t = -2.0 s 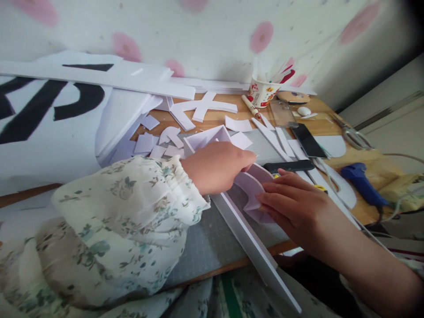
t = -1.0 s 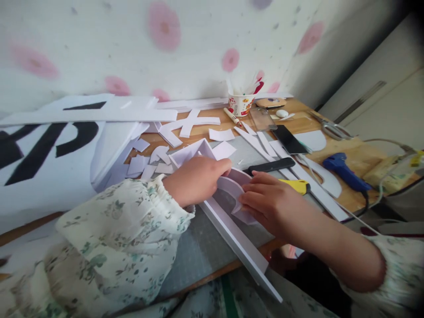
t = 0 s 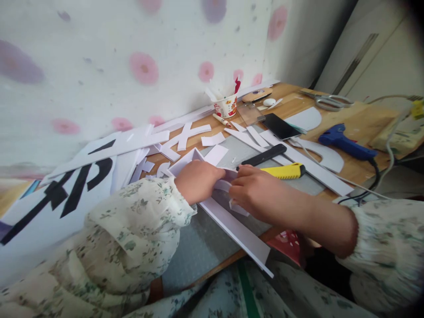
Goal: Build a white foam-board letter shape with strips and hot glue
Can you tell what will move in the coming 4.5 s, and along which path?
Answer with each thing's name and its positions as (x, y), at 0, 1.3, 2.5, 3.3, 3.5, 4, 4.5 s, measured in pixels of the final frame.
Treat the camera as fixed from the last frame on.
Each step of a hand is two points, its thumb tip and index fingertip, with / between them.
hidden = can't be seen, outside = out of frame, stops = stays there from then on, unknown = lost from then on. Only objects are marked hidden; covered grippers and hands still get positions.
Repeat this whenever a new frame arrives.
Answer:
curved white foam-board strip: (229, 175) (222, 176) (228, 194) (222, 168) (224, 168) (237, 182) (223, 217)
yellow utility knife: (282, 172) (282, 172) hidden (260, 174) (258, 174) (297, 145) (281, 173)
left hand: (211, 182)/(221, 182) (202, 177)/(209, 183) (202, 201)/(229, 163) (205, 171)/(210, 142) (210, 175)/(214, 144) (224, 199)/(223, 153) (219, 168)/(251, 203)
right hand: (231, 200)/(242, 206) (231, 198)/(243, 206) (267, 199)/(251, 190) (261, 182)/(258, 173) (263, 182)/(260, 174) (295, 160)/(284, 141) (250, 193)/(253, 189)

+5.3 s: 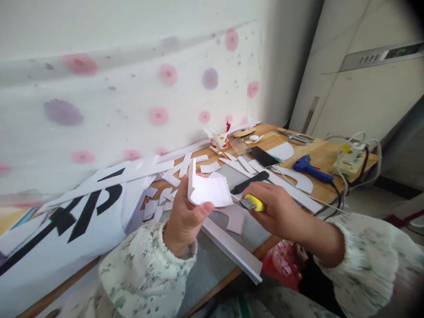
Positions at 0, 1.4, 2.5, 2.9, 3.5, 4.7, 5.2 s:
curved white foam-board strip: (208, 189) (209, 195) (212, 202) (216, 206) (214, 206) (240, 209) (219, 196)
yellow utility knife: (253, 202) (252, 207) (250, 201) (250, 196) (251, 181) (270, 194) (253, 191)
left hand: (213, 202)/(205, 178) (215, 211)/(205, 184) (218, 220)/(210, 191) (221, 226)/(214, 194) (220, 222)/(216, 183) (224, 220)/(231, 188) (219, 186)/(213, 190)
right hand: (251, 205)/(244, 205) (244, 199)/(250, 205) (245, 193)/(248, 198) (247, 188)/(249, 193) (247, 184)/(254, 184) (252, 200)/(245, 202) unknown

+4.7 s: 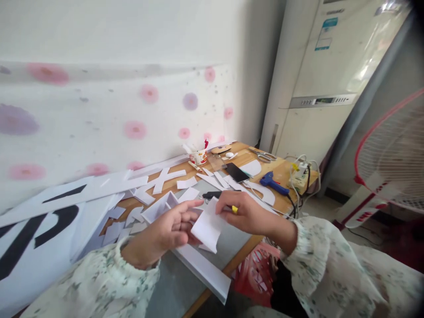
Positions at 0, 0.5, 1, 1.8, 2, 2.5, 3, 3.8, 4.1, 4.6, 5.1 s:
curved white foam-board strip: (209, 226) (190, 213) (173, 197) (178, 220) (179, 218) (180, 216) (195, 219) (186, 200) (182, 195) stops
yellow utility knife: (234, 209) (219, 211) stops
blue hot glue gun: (274, 184) hidden hidden (229, 187) (226, 189) (226, 205) (230, 202) (233, 194) (224, 210) (227, 214) (229, 213)
left hand: (191, 238)/(203, 205) (191, 204)/(186, 208) (172, 194)/(171, 191) (185, 206)/(187, 208) (184, 207)/(189, 206) (182, 215)/(188, 206) (192, 212)/(181, 211) (174, 207)/(178, 199) (174, 197)/(173, 193) (178, 199)/(174, 197) (179, 200)/(175, 197)

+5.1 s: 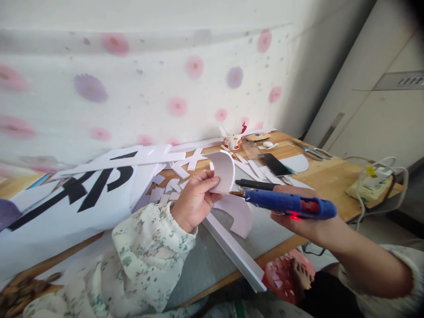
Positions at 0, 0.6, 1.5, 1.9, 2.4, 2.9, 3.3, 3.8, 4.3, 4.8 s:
curved white foam-board strip: (223, 171) (226, 175) (229, 178) (231, 183) (234, 188) (235, 190) (235, 190) (232, 186) (230, 182) (242, 186)
blue hot glue gun: (288, 205) (294, 200) (301, 193) (303, 190) (307, 189) (309, 189) (309, 189) (307, 187) (302, 187) (301, 180)
left hand: (221, 178)/(217, 174) (223, 180)/(221, 176) (225, 183)/(224, 179) (227, 188)/(227, 182) (231, 191)/(230, 185) (232, 193)/(231, 187) (232, 193)/(231, 187) (228, 191)/(228, 184) (225, 186)/(225, 180) (242, 189)/(247, 192)
right hand: (270, 215)/(284, 218) (274, 210)/(278, 211) (277, 203)/(279, 202) (280, 198)/(287, 204) (282, 194)/(291, 202) (283, 195)/(291, 203) (282, 195)/(289, 202) (282, 195)/(289, 201) (280, 197)/(283, 198) (289, 207)/(290, 203)

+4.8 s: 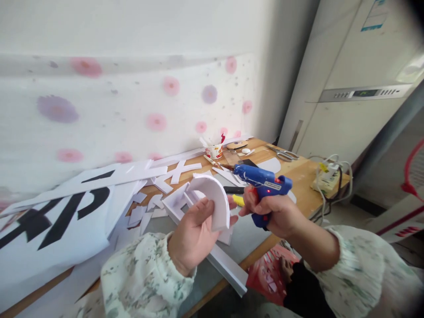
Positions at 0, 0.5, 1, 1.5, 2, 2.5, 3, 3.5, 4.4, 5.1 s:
curved white foam-board strip: (215, 196) (219, 199) (221, 219) (211, 211) (206, 185) (201, 194) (201, 197) (200, 197) (198, 193) (198, 193)
blue hot glue gun: (262, 185) (254, 192) (250, 197) (256, 192) (273, 186) (267, 192) (269, 192) (268, 192) (265, 202) (265, 211)
left hand: (215, 199)/(221, 201) (222, 201)/(230, 208) (215, 210)/(222, 219) (210, 206)/(212, 211) (208, 192)/(206, 205) (198, 192)/(198, 193) (197, 194)/(200, 192) (197, 193)/(199, 189) (194, 192)/(194, 189) (193, 191)/(195, 187)
right hand: (256, 210)/(256, 206) (253, 222)/(253, 219) (251, 230)/(248, 226) (254, 224)/(252, 217) (259, 208)/(258, 204) (256, 210)/(251, 202) (257, 209)/(253, 204) (258, 210)/(256, 205) (256, 219)/(261, 217) (258, 227)/(264, 225)

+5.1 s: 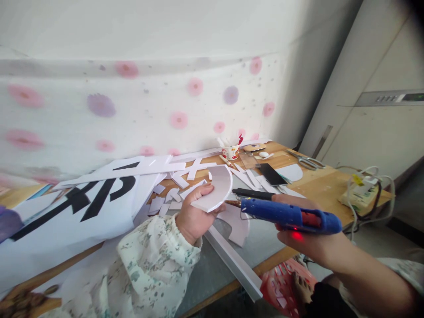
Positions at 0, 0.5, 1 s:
blue hot glue gun: (290, 216) (288, 228) (287, 224)
right hand: (281, 231)/(289, 231) (278, 240)/(285, 241) (277, 237)/(285, 236)

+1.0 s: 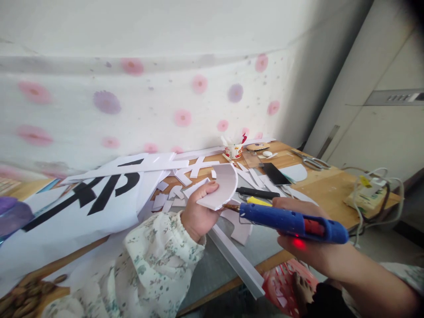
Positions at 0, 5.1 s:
blue hot glue gun: (291, 223) (322, 184)
left hand: (219, 184)/(216, 185) (226, 179)/(220, 187)
right hand: (281, 236)/(290, 235) (334, 199)/(339, 195)

